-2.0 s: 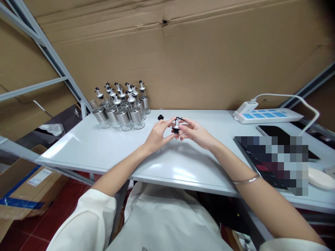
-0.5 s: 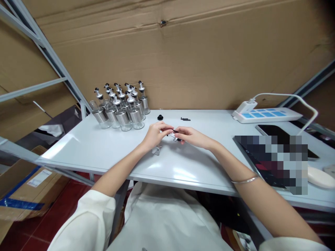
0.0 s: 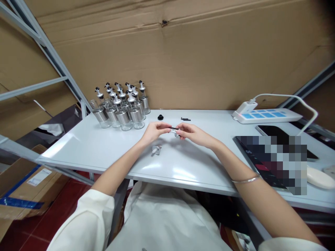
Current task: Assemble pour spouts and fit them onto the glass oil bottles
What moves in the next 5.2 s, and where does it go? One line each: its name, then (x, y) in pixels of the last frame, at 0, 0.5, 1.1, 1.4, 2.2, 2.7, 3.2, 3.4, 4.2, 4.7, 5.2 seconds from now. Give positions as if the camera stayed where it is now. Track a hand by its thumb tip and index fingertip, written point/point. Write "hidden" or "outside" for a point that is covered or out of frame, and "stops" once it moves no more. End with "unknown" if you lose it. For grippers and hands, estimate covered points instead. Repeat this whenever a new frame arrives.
steel pour spout with black lever: (176, 132) (176, 128) (176, 130) (176, 129) (178, 132) (182, 136) (181, 137) (183, 135) (181, 137) (182, 135) (182, 138)
left hand: (172, 131)/(172, 127) (172, 130)/(168, 126) (172, 129)/(170, 128) (173, 128)/(170, 128) (174, 131)/(173, 128) (179, 139)/(176, 136) (178, 139)/(176, 137) (178, 138)/(177, 137) (179, 139)/(177, 138) (178, 137)/(178, 135) (182, 143)/(180, 141)
right hand: (175, 132)/(176, 133) (177, 128)/(176, 129) (177, 131)/(171, 132) (177, 131)/(171, 133) (178, 128)/(177, 133) (175, 125)/(177, 134) (175, 130)/(179, 134) (178, 125)/(179, 133) (174, 130)/(178, 133) (180, 121)/(176, 132) (180, 122)/(184, 138)

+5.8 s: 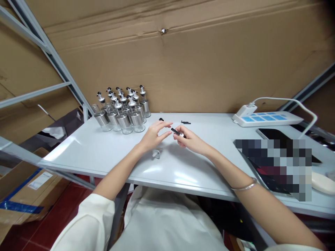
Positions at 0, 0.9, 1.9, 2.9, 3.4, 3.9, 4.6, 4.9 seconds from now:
steel pour spout with black lever: (178, 134) (190, 121) (195, 117) (183, 113) (184, 115) (185, 116) (182, 118) (182, 118)
glass oil bottle with steel sleeve: (114, 119) (109, 118) (176, 136) (178, 143) stops
left hand: (171, 133)/(174, 125) (109, 109)/(105, 109) (183, 127)/(178, 123) (189, 130)/(186, 122) (179, 113)/(189, 125) (181, 112)/(188, 124) (179, 119)/(182, 122) (179, 119)/(180, 123)
right hand: (172, 135)/(177, 136) (187, 123)/(192, 120) (195, 117)/(189, 119) (188, 111)/(178, 114) (186, 114)/(179, 117) (184, 116)/(181, 117) (182, 121)/(178, 120) (181, 122)/(177, 121)

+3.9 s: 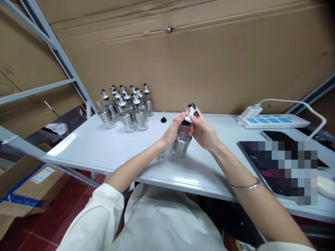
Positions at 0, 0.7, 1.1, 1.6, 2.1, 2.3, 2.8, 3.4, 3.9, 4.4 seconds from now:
steel pour spout with black lever: (189, 114) (187, 117) (186, 118) (185, 118) (185, 119) (184, 119) (157, 107) (102, 111) (109, 102) (112, 100)
glass oil bottle with steel sleeve: (181, 142) (181, 143) (181, 143) (180, 143) (181, 143) (180, 143) (158, 128) (110, 128) (115, 118) (117, 116)
left hand: (186, 111)/(192, 123) (184, 117)/(186, 121) (183, 118)/(184, 122) (182, 121)/(185, 124) (181, 120)/(181, 124) (180, 119)/(180, 124) (156, 105)/(160, 110) (98, 108)/(106, 112) (105, 100)/(112, 103) (102, 108)/(93, 102)
right hand: (190, 115)/(186, 116) (187, 119)/(183, 119) (186, 120)/(181, 119) (184, 122)/(182, 122) (184, 122)/(183, 124) (184, 121)/(180, 122) (200, 115)/(202, 110) (196, 116)/(197, 112) (195, 117)/(194, 115) (196, 118)/(194, 116)

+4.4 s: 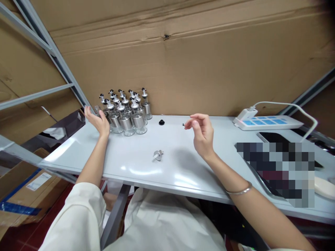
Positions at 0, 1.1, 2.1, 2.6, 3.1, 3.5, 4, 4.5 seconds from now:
glass oil bottle with steel sleeve: (99, 115) (137, 134) (174, 138) (170, 134) (169, 133) (169, 129) (169, 129) (167, 127)
steel pour spout body: (158, 155) (158, 155) (158, 155) (158, 155) (161, 153) (171, 147) (172, 146) (175, 141)
left hand: (101, 112)/(92, 107) (128, 124)/(134, 126) (172, 128)/(173, 127) (167, 147)/(159, 145) (161, 161)/(166, 154) (170, 152)/(167, 145) (172, 147)/(168, 142) (176, 139)/(175, 139)
right hand: (194, 121)/(191, 119) (185, 125)/(184, 125) (174, 134)/(173, 128) (175, 131)/(172, 126) (176, 132)/(172, 125) (179, 128)/(180, 134) (175, 143)/(174, 142) (175, 136)/(177, 138)

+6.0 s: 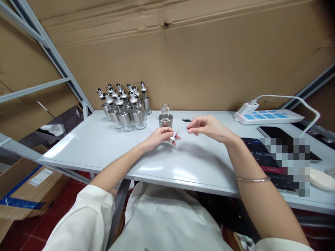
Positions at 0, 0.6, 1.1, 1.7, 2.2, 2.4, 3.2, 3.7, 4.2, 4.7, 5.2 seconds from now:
steel pour spout body: (173, 137) (175, 137) (175, 138) (176, 138) (176, 140) (176, 136) (181, 128) (182, 124) (183, 125) (188, 120) (191, 121)
black spout stopper: (161, 117) (161, 117) (161, 117) (161, 117) (161, 117) (161, 117) (161, 117) (164, 120) (167, 122) (171, 124) (178, 125)
left hand: (177, 133)/(174, 136) (178, 134)/(175, 136) (178, 136)/(176, 138) (177, 136)/(176, 138) (178, 139)/(177, 141) (179, 134)/(176, 137) (174, 134)/(169, 119) (168, 122)/(168, 114) (168, 125)/(170, 114) (172, 128)/(169, 119) (178, 129)/(175, 122)
right hand: (187, 132)/(189, 131) (178, 135)/(183, 135) (178, 138)/(181, 134) (183, 136)/(181, 134) (182, 139)/(182, 138) (180, 135)/(180, 133) (183, 123)/(184, 124) (186, 118)/(191, 123) (186, 119)/(191, 123) (190, 113)/(195, 117) (191, 110)/(193, 121)

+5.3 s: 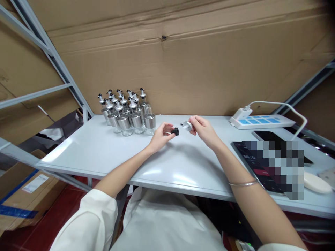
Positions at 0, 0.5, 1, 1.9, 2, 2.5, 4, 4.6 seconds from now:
steel pour spout body: (187, 125) (179, 127) (178, 128) (178, 128) (178, 128) (177, 131) (177, 127) (176, 126)
black spout stopper: (175, 131) (168, 129) (169, 129) (172, 128) (174, 128) (173, 131) (174, 128) (173, 128)
left hand: (176, 135)/(172, 128) (168, 125)/(167, 128) (168, 124)/(167, 129) (174, 132)/(170, 127) (174, 130)/(171, 128) (172, 129)/(172, 134) (171, 129)/(170, 130) (175, 132)/(166, 132)
right hand: (189, 116)/(190, 126) (180, 127)/(182, 126) (179, 130)/(182, 128) (179, 131)/(183, 128) (179, 131)/(183, 128) (177, 134)/(183, 131) (178, 128)/(178, 127) (175, 132)/(175, 126)

